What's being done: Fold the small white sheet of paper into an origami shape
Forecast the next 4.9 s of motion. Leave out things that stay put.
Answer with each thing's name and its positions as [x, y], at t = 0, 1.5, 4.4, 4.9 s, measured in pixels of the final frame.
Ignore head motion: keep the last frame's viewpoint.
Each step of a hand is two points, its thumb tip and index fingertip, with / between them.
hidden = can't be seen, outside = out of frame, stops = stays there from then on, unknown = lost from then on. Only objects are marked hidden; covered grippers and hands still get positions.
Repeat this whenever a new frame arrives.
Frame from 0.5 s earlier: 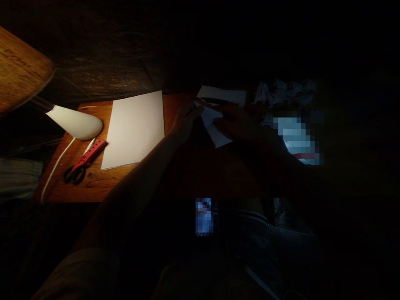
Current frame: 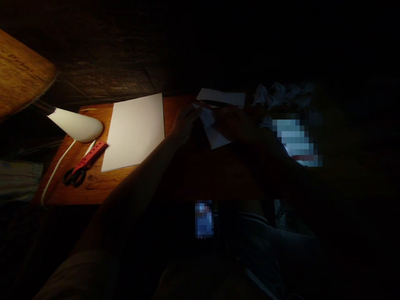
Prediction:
small folded white origami paper: [213, 128] [214, 131] [220, 138] [218, 139]
left hand: [203, 105]/[204, 110] [207, 110]/[203, 117] [207, 108]/[196, 123] [211, 112]/[202, 123]
right hand: [217, 109]/[210, 115] [213, 126]/[209, 118] unknown

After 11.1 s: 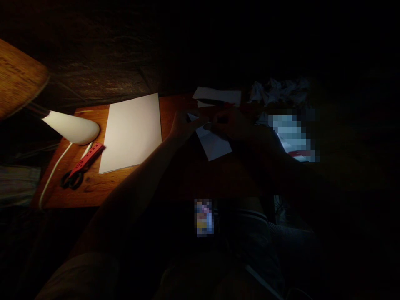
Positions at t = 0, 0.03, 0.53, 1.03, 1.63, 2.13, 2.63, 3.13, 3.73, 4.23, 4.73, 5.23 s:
small folded white origami paper: [212, 140] [212, 140] [211, 139] [212, 138] [209, 134] [208, 135] [208, 138] [205, 137] [201, 132] [199, 132] [204, 132] [204, 131]
left hand: [211, 118]/[199, 123] [211, 118]/[199, 124] [203, 108]/[196, 118] [200, 102]/[190, 118] [207, 114]/[197, 119] [210, 119]/[200, 119] [209, 122]/[202, 122] [208, 120]/[201, 123] [193, 108]/[185, 114] [206, 121]/[200, 121] [194, 107]/[187, 113] [200, 109]/[195, 111]
right hand: [200, 126]/[215, 130] [199, 126]/[215, 130] [202, 125]/[215, 129] [202, 125]/[217, 129] [210, 108]/[211, 120] [208, 120]/[212, 125] [208, 123]/[211, 125] [208, 122]/[209, 125] [205, 123]/[209, 126] [205, 122]/[209, 124] [205, 120]/[210, 124] [208, 121]/[212, 123]

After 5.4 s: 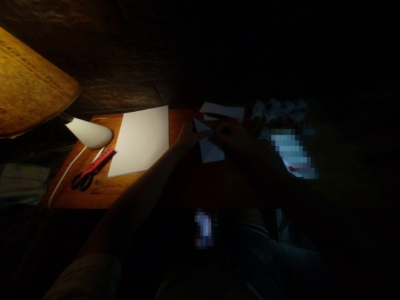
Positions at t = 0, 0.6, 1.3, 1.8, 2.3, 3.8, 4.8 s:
left hand: [214, 133]/[206, 131] [203, 121]/[196, 123] [192, 114]/[186, 121] [191, 112]/[186, 120] [192, 114]/[186, 122] [192, 118]/[186, 122] [196, 119]/[201, 116]

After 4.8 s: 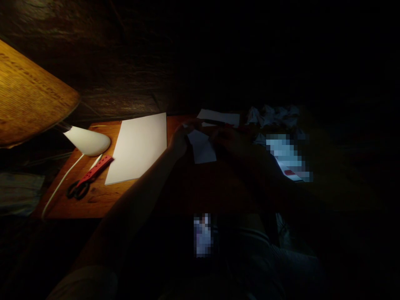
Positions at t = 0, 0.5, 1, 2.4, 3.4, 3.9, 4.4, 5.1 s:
small folded white origami paper: [201, 146] [205, 141] [208, 146] [206, 148] [206, 150] [209, 151] [210, 147] [211, 145]
left hand: [194, 126]/[198, 122] [194, 125]/[199, 123] [203, 124]/[200, 127] [210, 139]/[213, 133] [208, 142]/[206, 132] [209, 137]/[203, 136] [210, 134]/[205, 139] [213, 139]/[202, 143]

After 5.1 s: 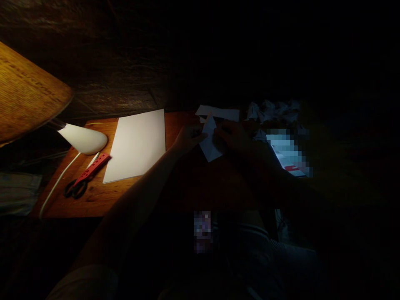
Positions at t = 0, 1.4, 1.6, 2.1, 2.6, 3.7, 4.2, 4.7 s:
small folded white origami paper: [211, 142] [209, 146] [209, 146] [211, 148] [212, 148] stops
left hand: [212, 135]/[201, 139] [207, 135]/[202, 136] [209, 132]/[203, 134] [206, 126]/[198, 134] [208, 127]/[200, 134] [203, 121]/[195, 135] [203, 121]/[195, 134] [195, 115]/[196, 128]
right hand: [213, 129]/[217, 135] [206, 136]/[211, 139] [208, 137]/[212, 139] [208, 139]/[213, 140] [208, 139]/[215, 142] stops

